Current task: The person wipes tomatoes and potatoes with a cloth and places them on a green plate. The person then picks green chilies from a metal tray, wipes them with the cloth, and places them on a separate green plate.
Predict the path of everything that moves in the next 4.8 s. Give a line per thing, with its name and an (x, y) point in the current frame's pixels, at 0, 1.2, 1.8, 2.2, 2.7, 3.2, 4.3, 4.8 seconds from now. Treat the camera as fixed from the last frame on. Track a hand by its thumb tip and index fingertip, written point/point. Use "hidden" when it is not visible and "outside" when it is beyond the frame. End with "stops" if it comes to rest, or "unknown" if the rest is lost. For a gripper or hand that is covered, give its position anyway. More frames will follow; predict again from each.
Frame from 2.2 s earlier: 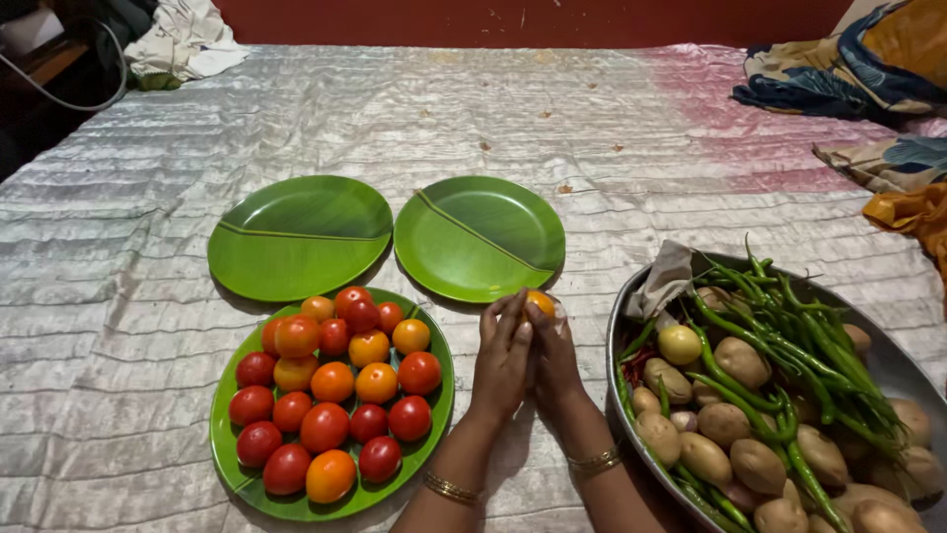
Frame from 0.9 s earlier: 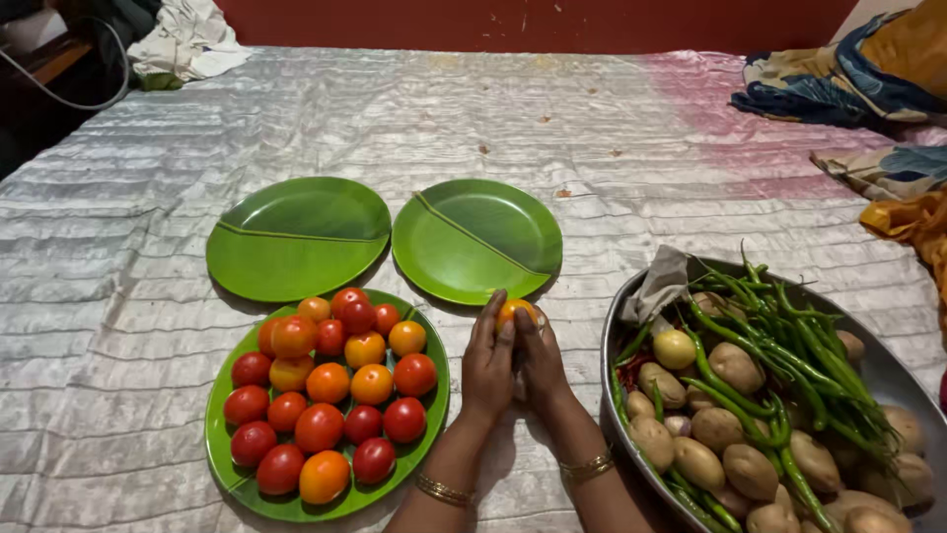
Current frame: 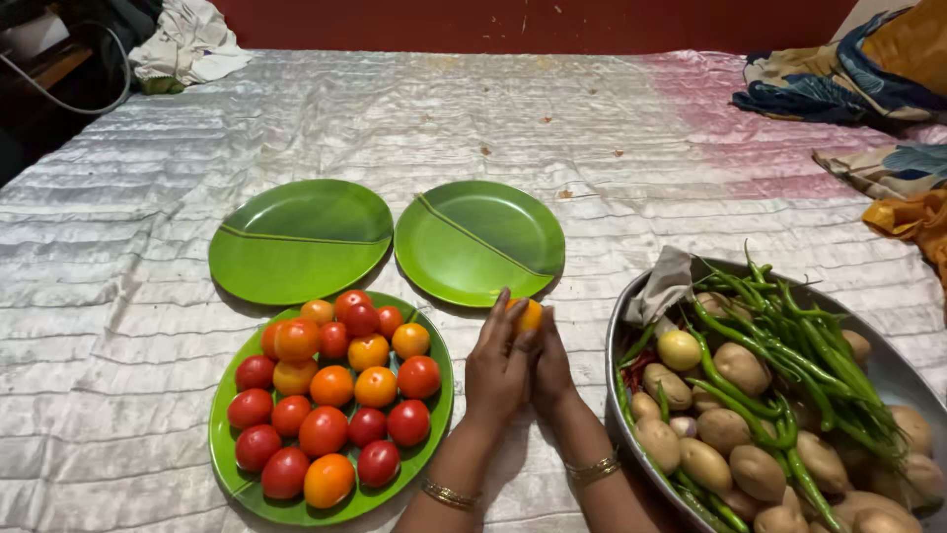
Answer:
orange tomato: (525, 317) (512, 339) (508, 328) (516, 334) (513, 357) (505, 341) (501, 353) (515, 348)
left hand: (527, 332)/(521, 300) (498, 324)/(512, 307) (510, 330)/(510, 298) (513, 320)/(497, 295) (503, 337)/(517, 322) (486, 317)/(490, 288) (481, 316)/(484, 295) (513, 326)/(512, 309)
right hand: (550, 309)/(508, 306) (542, 314)/(503, 328) (524, 324)/(492, 319) (553, 311)/(507, 318) (524, 331)/(491, 321) (534, 317)/(492, 345) (516, 322)/(490, 321) (535, 320)/(508, 308)

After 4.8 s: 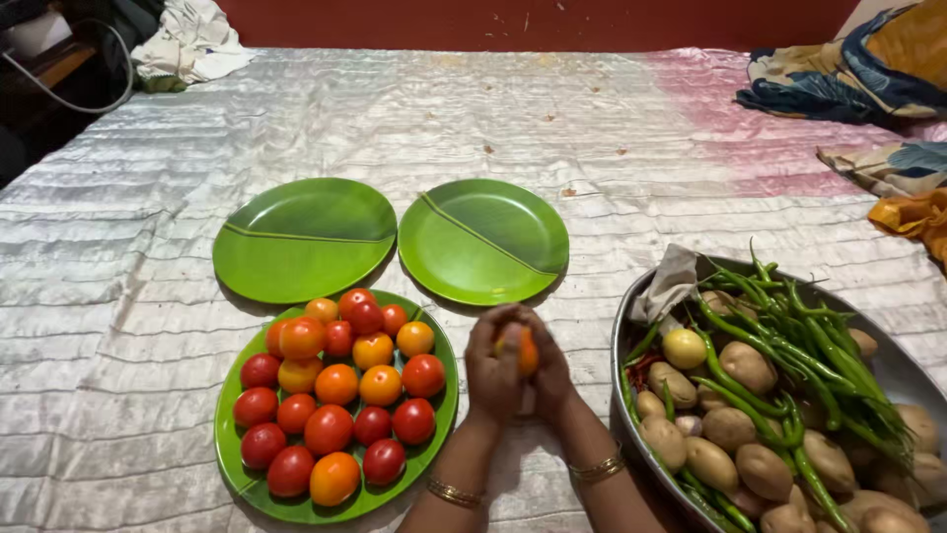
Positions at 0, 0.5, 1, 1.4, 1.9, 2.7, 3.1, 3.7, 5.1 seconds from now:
orange tomato: (519, 349) (534, 348) (408, 345) (397, 350) (378, 359) stops
pale yellow tomato: (684, 348) (684, 348) (684, 348) (684, 348) (684, 348) (684, 348) (669, 400) (689, 380) (532, 326)
small white wiping cloth: (527, 397) (527, 387) (527, 377) (528, 378) (511, 354) (521, 374) (516, 373) (515, 356) (528, 375)
round metal tray of vegetables: (787, 412) (787, 412) (787, 412) (787, 412) (787, 412) (795, 433) stops
left hand: (517, 327)/(516, 309) (562, 374)/(539, 312) (435, 353)/(395, 322) (420, 348)/(383, 327) (527, 352)/(517, 325) outside (702, 453)/(710, 425) (691, 420)/(691, 354) (513, 308)/(509, 320)
right hand: (538, 321)/(512, 309) (547, 321)/(525, 309) (516, 324)/(508, 314) (518, 321)/(512, 312) (508, 317)/(503, 307) (504, 321)/(497, 318) (499, 322)/(492, 321) (521, 313)/(505, 322) (559, 305)/(522, 327)

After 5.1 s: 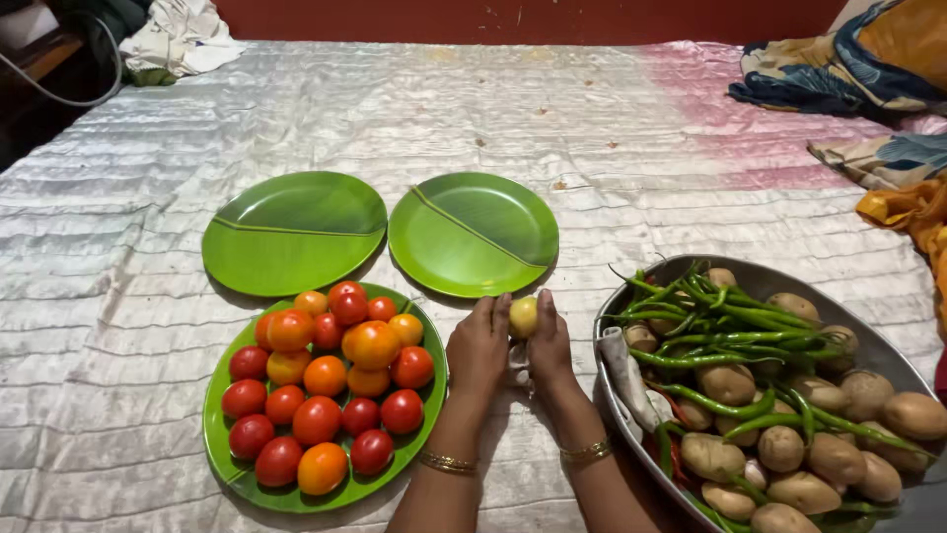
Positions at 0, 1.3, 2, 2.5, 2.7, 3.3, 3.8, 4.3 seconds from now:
pale yellow tomato: (524, 315) (506, 311) (524, 315) (505, 319) (503, 323) (498, 332) (510, 323) (499, 332)
left hand: (505, 297)/(501, 309) (523, 303)/(501, 298) (518, 307)/(523, 296) (522, 305)/(507, 288) (511, 304)/(510, 285) (489, 297)/(494, 282) (501, 298)/(506, 281) (463, 302)/(495, 292)
right hand: (550, 295)/(514, 316) (533, 295)/(511, 303) (548, 306)/(503, 308) (533, 302)/(500, 299) (525, 308)/(480, 309) (509, 311)/(489, 315) (524, 311)/(489, 308) (525, 306)/(504, 313)

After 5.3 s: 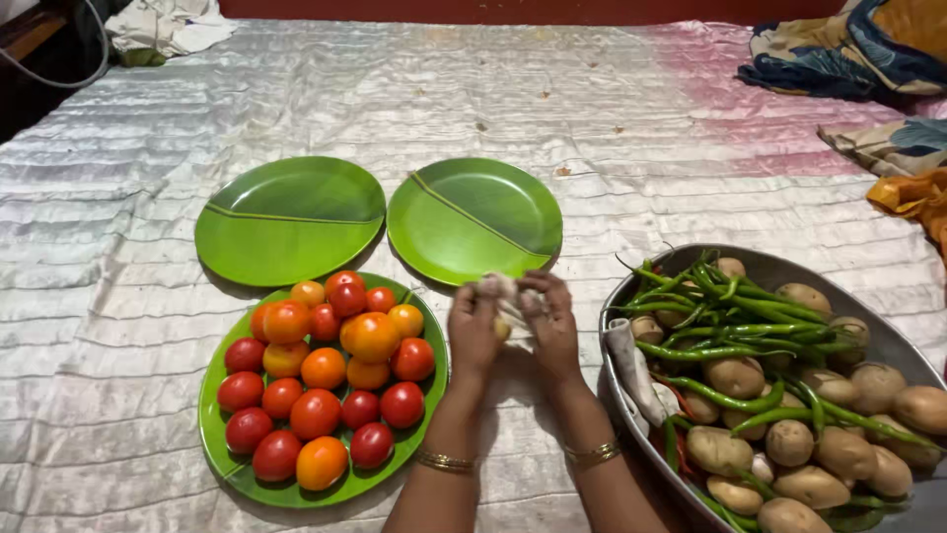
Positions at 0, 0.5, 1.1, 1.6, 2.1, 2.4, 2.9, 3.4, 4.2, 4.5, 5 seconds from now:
pale yellow tomato: (500, 326) (465, 313) (504, 299) (507, 289) (482, 287) (494, 297) (497, 303) (513, 304) (373, 286) (331, 313) (333, 319)
small white wiping cloth: (509, 298) (465, 296) (493, 296) (510, 291) (510, 296) (510, 317) (519, 327) (526, 326) (542, 323) (536, 323) (534, 323)
left hand: (492, 282)/(498, 294) (451, 290)/(436, 272) (486, 281)/(492, 268) (499, 283)/(493, 267) (502, 284)/(470, 260) (482, 282)/(481, 269) (467, 283)/(510, 293) (499, 292)/(501, 297) (382, 295)/(353, 274) (347, 316)/(304, 302) (345, 313)/(325, 314)
right hand: (525, 295)/(519, 284) (486, 343)/(482, 296) (496, 319)/(498, 276) (511, 308)/(504, 284) (514, 310)/(501, 298) (509, 313)/(517, 277) (519, 305)/(504, 290) (542, 295)/(513, 292) (546, 300)/(535, 307) (539, 303)/(531, 308) (536, 310)/(529, 310)

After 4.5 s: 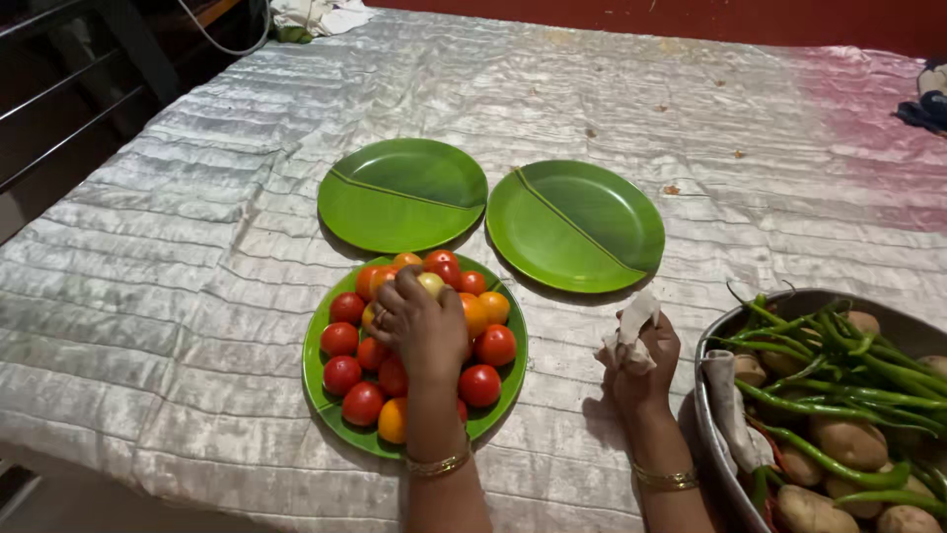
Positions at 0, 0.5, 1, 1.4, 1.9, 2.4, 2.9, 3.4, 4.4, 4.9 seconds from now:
pale yellow tomato: (428, 286) (428, 292) (436, 312) stops
small white wiping cloth: (629, 333) (626, 333) (618, 331) (596, 329) (596, 327) (601, 329) (599, 330) (603, 332) (603, 332) (595, 335)
round metal tray of vegetables: (863, 447) (863, 447) (863, 447) outside outside outside outside stops
bunch of green chilies: (839, 364) (839, 364) (839, 364) (839, 364) (839, 364) (839, 364) (898, 398) (884, 390) (894, 364) (872, 356)
left hand: (449, 290)/(413, 270) (446, 287)/(429, 284) (606, 320)/(604, 305) (721, 464)/(739, 444) outside outside outside/(908, 381) (849, 441)/(867, 379) (911, 471)/outside (838, 421)/(871, 385)
right hand: (636, 314)/(627, 317) (630, 320)/(623, 319) (629, 311)/(621, 318) (602, 313)/(595, 317) (606, 308)/(597, 305) (607, 307)/(597, 308) (606, 313)/(597, 311) (610, 314)/(603, 316) (610, 315)/(602, 314) (600, 315)/(595, 323)

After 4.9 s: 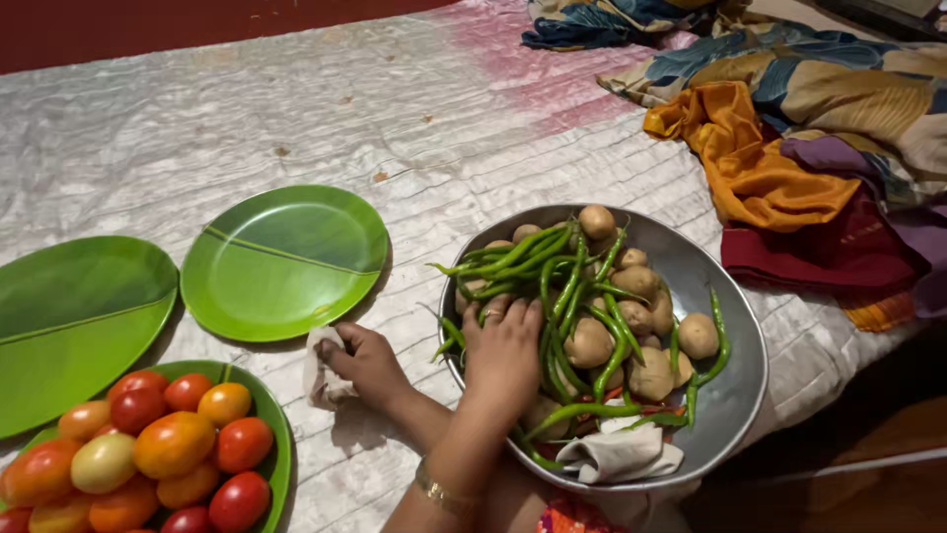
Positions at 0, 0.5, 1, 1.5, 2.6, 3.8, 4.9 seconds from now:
small red tomato: hidden hidden (394, 321) (348, 347) (349, 334) (346, 342) (349, 363)
small white wiping cloth: (326, 367) (332, 360) (381, 344) (359, 310) (374, 307) (365, 311) (351, 317)
left hand: (526, 338)/(534, 297) (544, 346)/(546, 303) (413, 353)/(368, 301) (356, 368)/(330, 328) (349, 353)/(322, 316) (360, 358)/(313, 313) (329, 355)/(327, 325)
right hand: (320, 346)/(322, 353) (319, 340)/(315, 344) (369, 322)/(348, 318) (365, 309)/(348, 312) (377, 312)/(352, 314) (380, 316)/(329, 337) (357, 329)/(332, 320)

